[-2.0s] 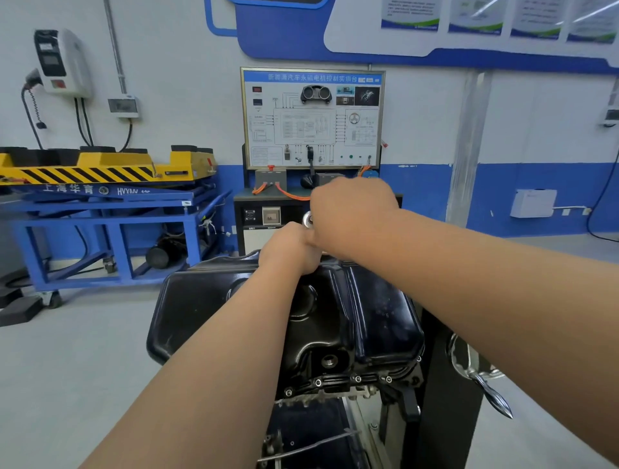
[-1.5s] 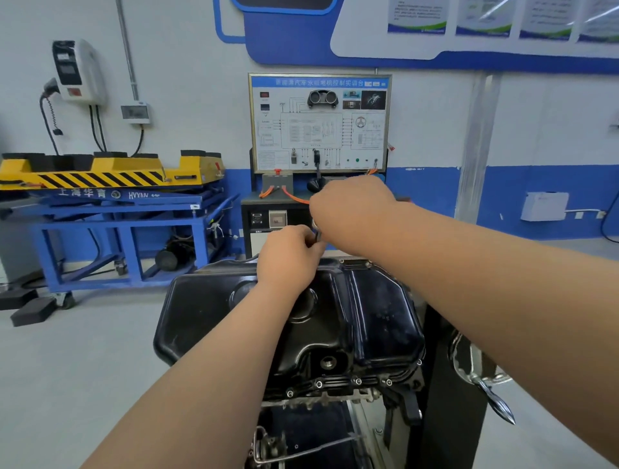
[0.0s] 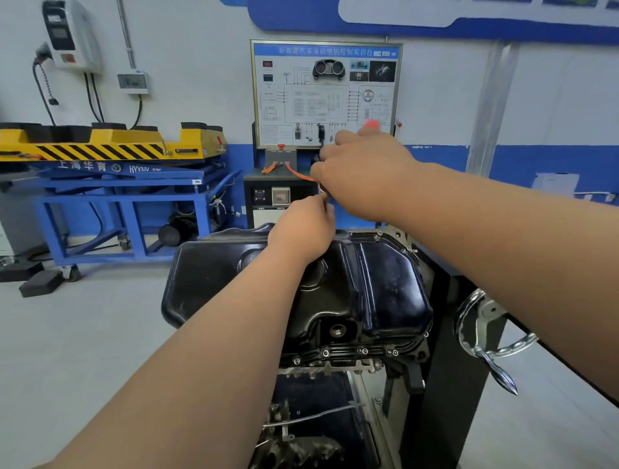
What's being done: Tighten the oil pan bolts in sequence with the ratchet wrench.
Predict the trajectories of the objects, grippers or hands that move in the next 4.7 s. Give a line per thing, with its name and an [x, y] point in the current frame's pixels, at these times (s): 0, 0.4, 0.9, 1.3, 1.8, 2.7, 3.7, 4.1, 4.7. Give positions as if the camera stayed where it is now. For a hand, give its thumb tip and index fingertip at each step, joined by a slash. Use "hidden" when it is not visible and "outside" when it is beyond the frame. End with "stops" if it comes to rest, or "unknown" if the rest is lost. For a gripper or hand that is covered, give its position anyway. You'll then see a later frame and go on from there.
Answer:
ratchet wrench with red handle and socket extension: [323, 191] [327, 191] [326, 191] [326, 193] [327, 195] [328, 192] [324, 188] [326, 188] [342, 161]
left hand: [323, 204]/[317, 221] [323, 208]/[325, 221] [324, 207]/[324, 222] [324, 213]/[324, 226] [323, 211]/[321, 223] [313, 220]/[320, 231] [326, 206]/[321, 222] [327, 206]/[323, 222] [348, 191]/[342, 205]
right hand: [337, 176]/[332, 180] [334, 185]/[349, 184] [335, 176]/[336, 181] [336, 184]/[341, 189] [335, 180]/[331, 185] [322, 194]/[352, 185] [336, 172]/[347, 171] [328, 177]/[347, 170] [350, 149]/[369, 154]

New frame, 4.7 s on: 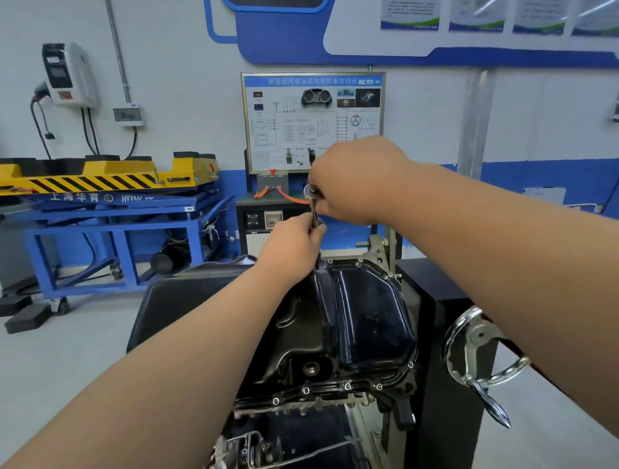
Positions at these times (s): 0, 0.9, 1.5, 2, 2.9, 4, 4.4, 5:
ratchet wrench with red handle and socket extension: [312, 193] [326, 196] [340, 210] [352, 214] [343, 212] [389, 271] [337, 219] [347, 276]
left hand: [322, 222]/[317, 235] [333, 223]/[331, 234] [342, 233]/[338, 250] [346, 237]/[344, 254] [344, 236]/[342, 251] [331, 239]/[334, 255] [335, 240]/[336, 255] [327, 249]/[330, 256]
right hand: [317, 183]/[334, 188] [331, 191]/[350, 193] [351, 202]/[357, 206] [361, 205]/[366, 204] [353, 205]/[354, 203] [336, 221]/[352, 221] [343, 222]/[357, 220] [323, 223]/[359, 226]

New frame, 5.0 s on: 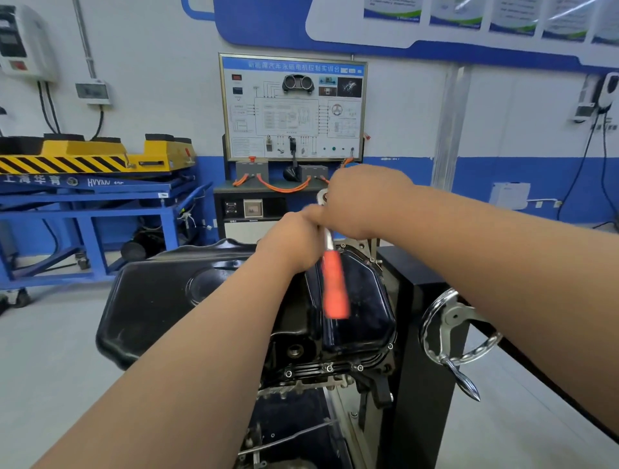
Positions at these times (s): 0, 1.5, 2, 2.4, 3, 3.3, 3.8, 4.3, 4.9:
ratchet wrench with red handle and socket extension: [331, 259] [329, 195] [357, 145] [327, 203] [313, 201] [328, 203] [316, 206] [317, 201] [326, 198]
left hand: [310, 233]/[313, 239] [324, 224]/[321, 235] [312, 227]/[312, 240] [321, 226]/[316, 242] [307, 229]/[311, 243] [322, 227]/[319, 242] [317, 228]/[313, 243] [321, 223]/[316, 241] [327, 220]/[324, 231]
right hand: [307, 204]/[344, 207] [348, 187]/[337, 190] [324, 196]/[322, 201] [341, 193]/[331, 191] [320, 206]/[328, 206] [343, 196]/[341, 196] [334, 198]/[327, 193] [330, 194]/[326, 189] [329, 194]/[349, 193]

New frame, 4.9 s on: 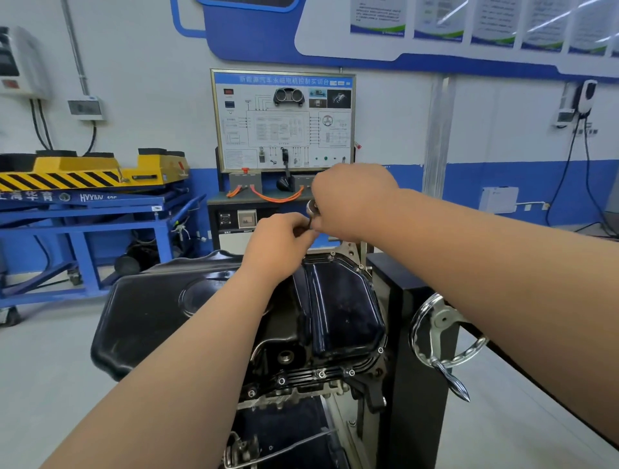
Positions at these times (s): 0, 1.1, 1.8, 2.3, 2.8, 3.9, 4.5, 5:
ratchet wrench with red handle and socket extension: [312, 209] [334, 272] [307, 212] [307, 210] [302, 210] [347, 269] [307, 217] [310, 216]
left hand: [315, 229]/[312, 240] [301, 240]/[301, 252] [309, 230]/[304, 239] [303, 232]/[305, 243] [302, 232]/[303, 239] [314, 241]/[312, 241] [304, 238]/[299, 244] [309, 241]/[303, 243]
right hand: [315, 205]/[333, 204] [302, 219]/[328, 215] [323, 199]/[331, 204] [319, 195]/[329, 198] [309, 200]/[317, 202] [309, 223]/[336, 223] [324, 208]/[317, 208] [327, 209]/[319, 212]

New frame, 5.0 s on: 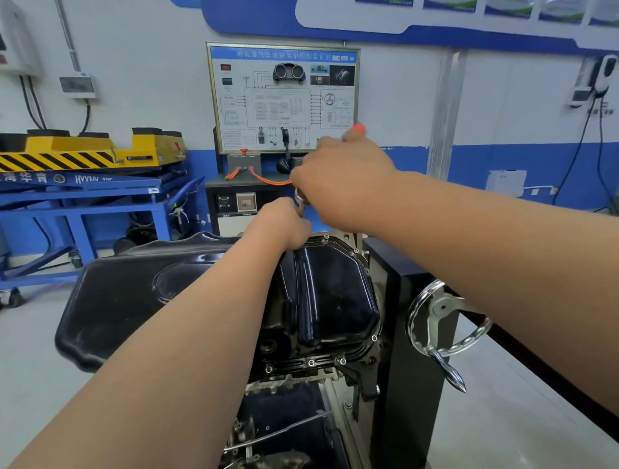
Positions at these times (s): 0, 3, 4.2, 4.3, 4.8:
ratchet wrench with red handle and socket extension: [300, 196] [296, 253] [302, 195] [305, 195] [295, 194]
right hand: [316, 187]/[307, 191] [290, 190]/[302, 188] [306, 183]/[314, 187] [308, 186]/[311, 188] [298, 184]/[301, 184]

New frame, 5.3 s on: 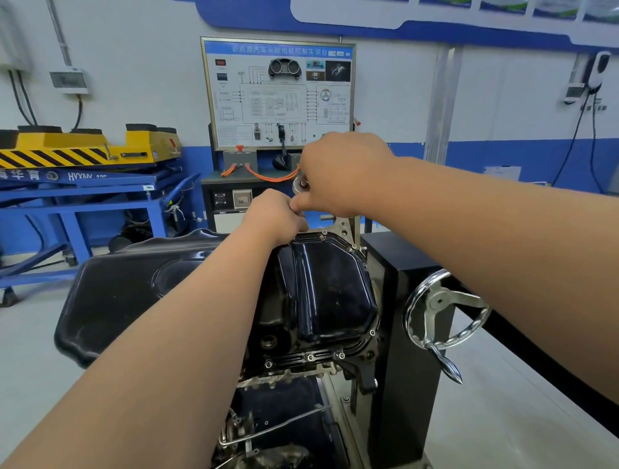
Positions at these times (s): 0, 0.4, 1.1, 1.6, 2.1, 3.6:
ratchet wrench with red handle and socket extension: [301, 184] [294, 178] [299, 177] [295, 177] [308, 158] [380, 233]
left hand: [304, 224]/[299, 228] [302, 214]/[307, 216] [311, 206]/[300, 209] [310, 205]/[298, 214] [313, 192]/[315, 202] [349, 202]/[332, 212]
right hand: [290, 191]/[321, 180] [299, 176]/[315, 174] [298, 171]/[318, 162] [294, 176]/[315, 169] [294, 169]/[304, 159] [336, 182]/[370, 195]

